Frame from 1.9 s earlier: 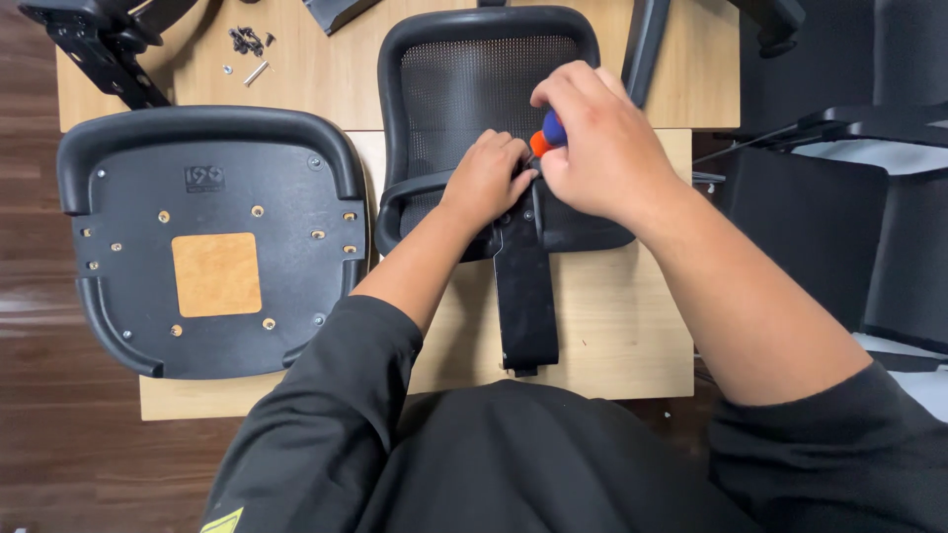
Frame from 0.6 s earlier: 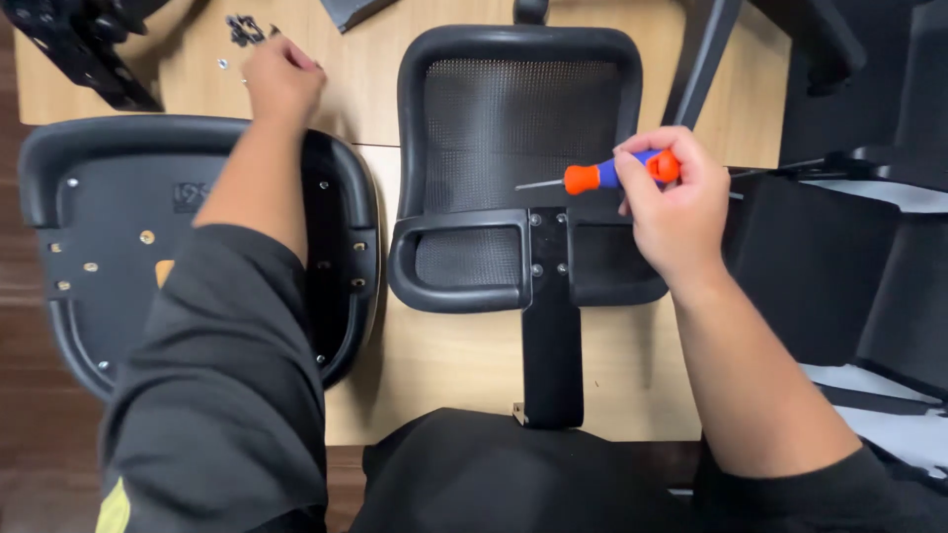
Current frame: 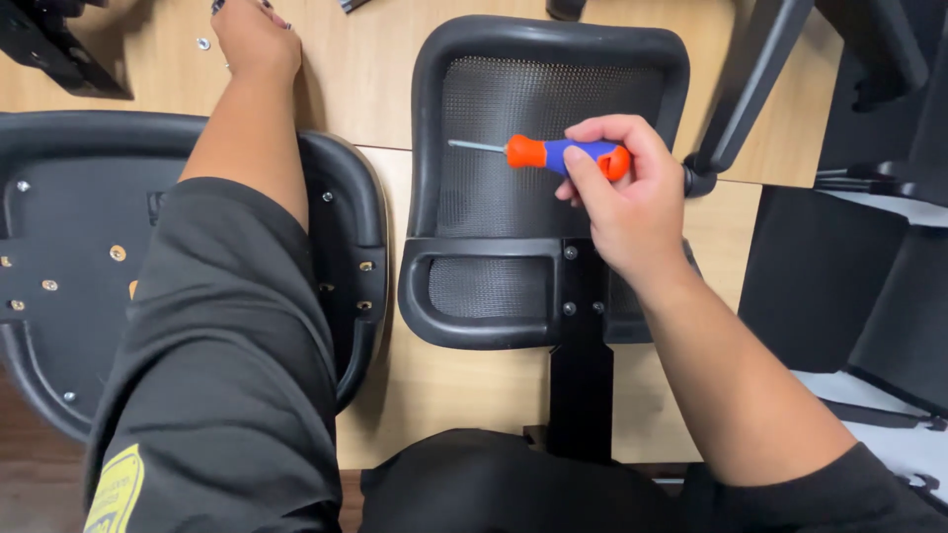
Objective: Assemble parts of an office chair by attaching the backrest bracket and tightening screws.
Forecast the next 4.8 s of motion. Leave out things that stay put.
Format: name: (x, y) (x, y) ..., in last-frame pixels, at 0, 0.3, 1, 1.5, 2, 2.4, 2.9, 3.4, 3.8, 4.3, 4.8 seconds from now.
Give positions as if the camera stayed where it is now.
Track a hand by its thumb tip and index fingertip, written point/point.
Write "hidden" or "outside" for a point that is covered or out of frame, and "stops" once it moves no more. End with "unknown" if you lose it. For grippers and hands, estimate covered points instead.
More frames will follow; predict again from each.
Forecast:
orange and blue screwdriver: (542, 154) (547, 146) (651, 293) (638, 317) (639, 327) (639, 331) (594, 303) (596, 291) (597, 282) (584, 285) (586, 290)
right hand: (572, 153)/(577, 136) (573, 154)/(583, 133) (678, 285)/(699, 260) (664, 307)/(688, 286) (659, 314)/(689, 290) (656, 319)/(687, 298) (596, 269)/(645, 267) (584, 335)/(583, 304) (601, 301)/(613, 256) (599, 265)/(621, 259) (598, 290)/(607, 264)

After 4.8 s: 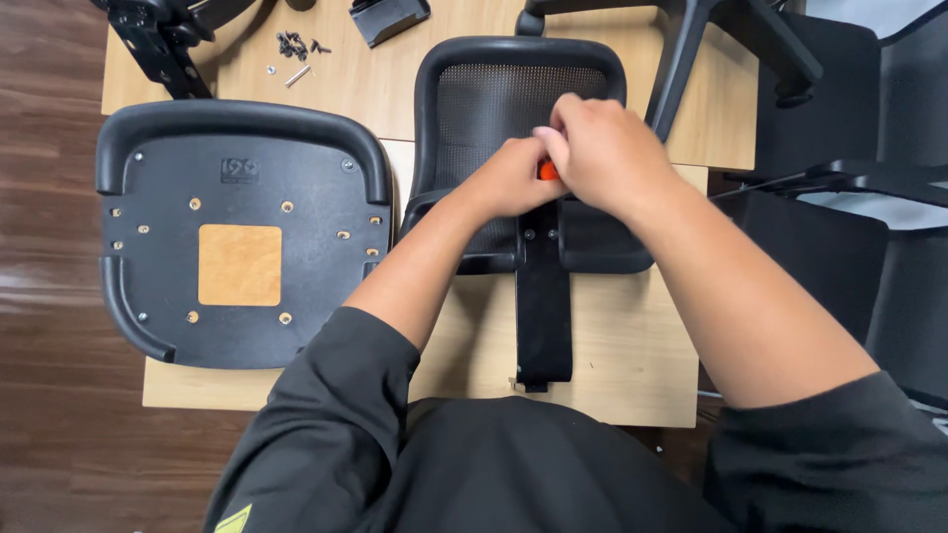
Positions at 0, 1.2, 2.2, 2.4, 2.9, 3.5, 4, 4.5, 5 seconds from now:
left hand: (565, 182)/(563, 161) (525, 204)/(539, 176) (536, 202)/(531, 183) (534, 203)/(529, 184) (540, 190)/(523, 178) (541, 188)/(521, 186) stops
right hand: (549, 144)/(555, 128) (557, 149)/(556, 122) (548, 135)/(563, 123) (553, 148)/(555, 129) (555, 144)/(556, 117) (569, 150)/(568, 122) (569, 131)/(575, 118) (560, 140)/(578, 123) (555, 141)/(564, 126)

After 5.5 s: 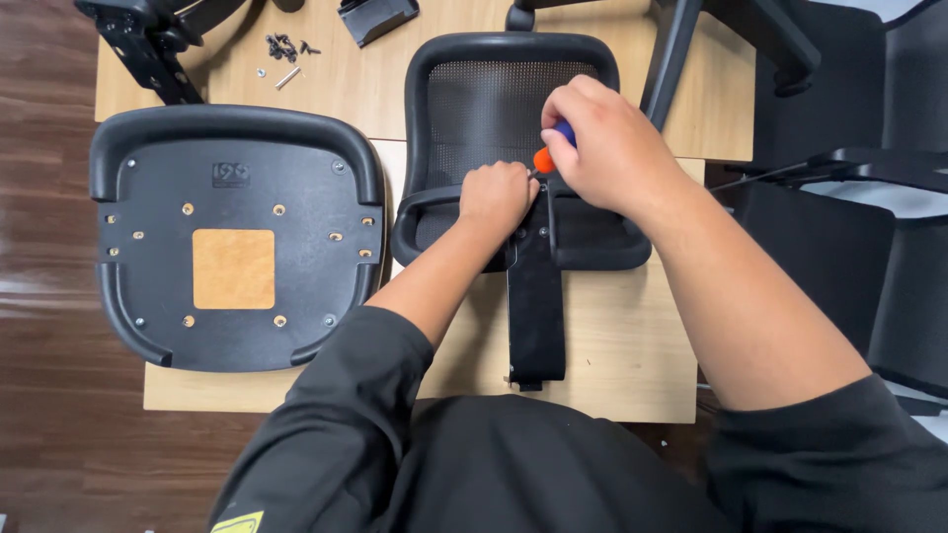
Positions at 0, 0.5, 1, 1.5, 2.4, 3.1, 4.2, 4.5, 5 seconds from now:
orange and blue screwdriver: (547, 158) (580, 128) (599, 121) (623, 136) (559, 199) (545, 201) (543, 211) stops
left hand: (536, 180)/(516, 188) (393, 100)/(374, 97) (346, 69)/(333, 57) (480, 121)/(481, 105) (538, 223)/(543, 211) (540, 216)/(535, 206) (531, 229)/(535, 210) (532, 229)/(533, 215) (534, 227)/(529, 216)
right hand: (550, 141)/(556, 123) (614, 93)/(619, 92) (626, 101)/(631, 98) (654, 90)/(661, 89) (553, 163)/(590, 164) (546, 167)/(573, 162) (541, 197)/(538, 171) (538, 185)/(548, 165) (536, 196)/(544, 173)

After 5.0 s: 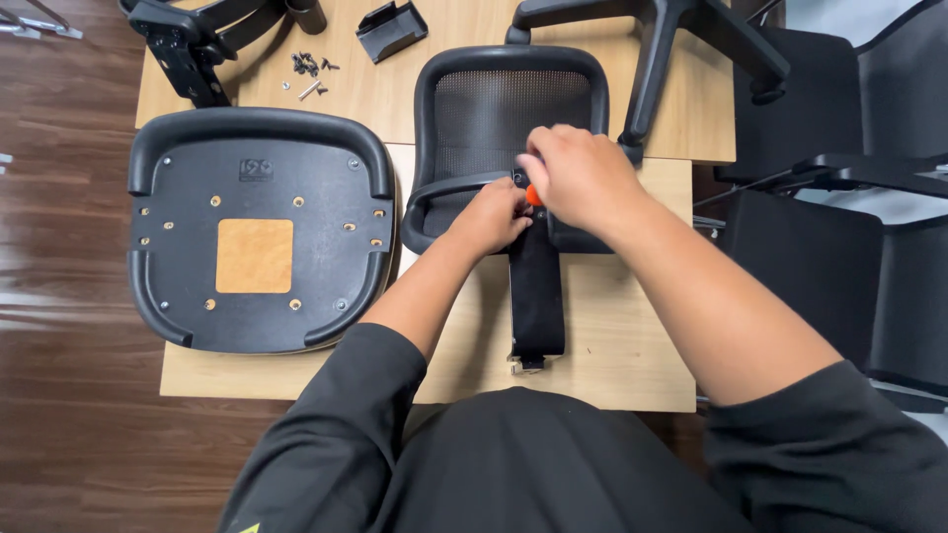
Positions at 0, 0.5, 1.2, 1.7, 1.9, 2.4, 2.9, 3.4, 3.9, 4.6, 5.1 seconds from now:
orange and blue screwdriver: (533, 192) (533, 193) (530, 181) (527, 184) (532, 178) (535, 177) (526, 194) (526, 194) (551, 176) (580, 188) (574, 187)
left hand: (527, 223)/(522, 212) (527, 223)/(523, 214) (527, 222)/(524, 213) (527, 223)/(523, 212) (526, 223)/(521, 213) (526, 224)/(522, 214) (529, 223)/(527, 210) (528, 222)/(527, 211) (528, 206)/(526, 195) (534, 224)/(535, 205) (538, 229)/(545, 210)
right hand: (524, 174)/(531, 156) (526, 171)/(531, 152) (529, 186)/(522, 145) (531, 185)/(514, 155) (523, 180)/(529, 159) (524, 181)/(526, 161) (519, 182)/(521, 159) (525, 184)/(521, 161) (560, 176)/(559, 151) (592, 174)/(599, 160) (580, 162)/(593, 150)

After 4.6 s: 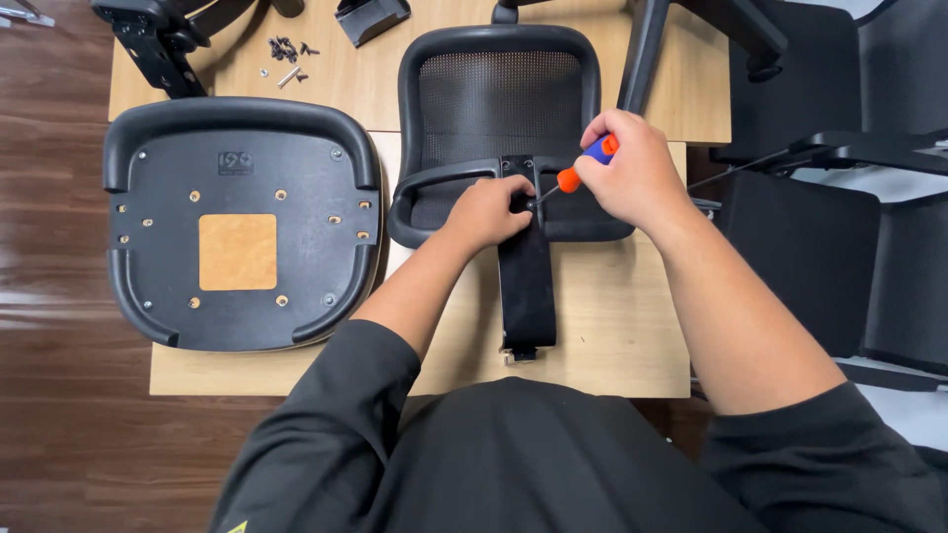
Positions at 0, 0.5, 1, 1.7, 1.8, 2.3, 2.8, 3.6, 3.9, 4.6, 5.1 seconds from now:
orange and blue screwdriver: (573, 176) (567, 176) (564, 175) (536, 184) (543, 182) (544, 187) (533, 182) (544, 183) (542, 185) (537, 185) (534, 192)
right hand: (585, 162)/(592, 147) (572, 149)/(586, 136) (566, 138)/(589, 137) (536, 149)/(562, 143) (536, 158)/(551, 142) (526, 173)/(573, 167) (525, 185)/(537, 160) (535, 163)/(540, 147) (538, 148)/(544, 143) (539, 168)/(540, 151) (535, 169)/(536, 153)

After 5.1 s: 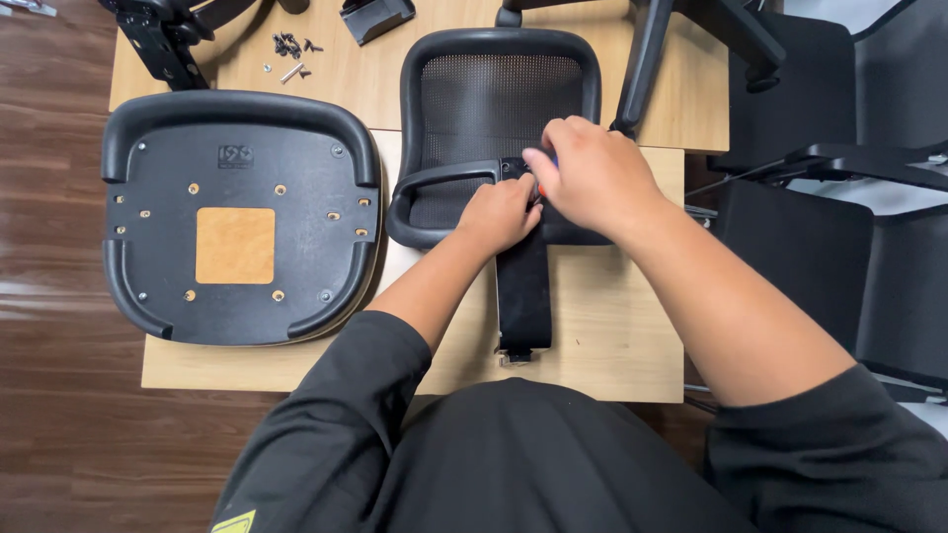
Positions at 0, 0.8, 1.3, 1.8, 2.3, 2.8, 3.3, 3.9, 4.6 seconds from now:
orange and blue screwdriver: (542, 190) (546, 191) (543, 177) (545, 171) (542, 188) (546, 185) (552, 169) (549, 188) (543, 176)
right hand: (544, 166)/(546, 150) (545, 164)/(553, 146) (546, 163)/(542, 152) (543, 161)/(539, 150) (541, 161)/(552, 157) (548, 164)/(549, 148) (544, 169)/(545, 142) (548, 171)/(559, 133) (550, 155)/(551, 138)

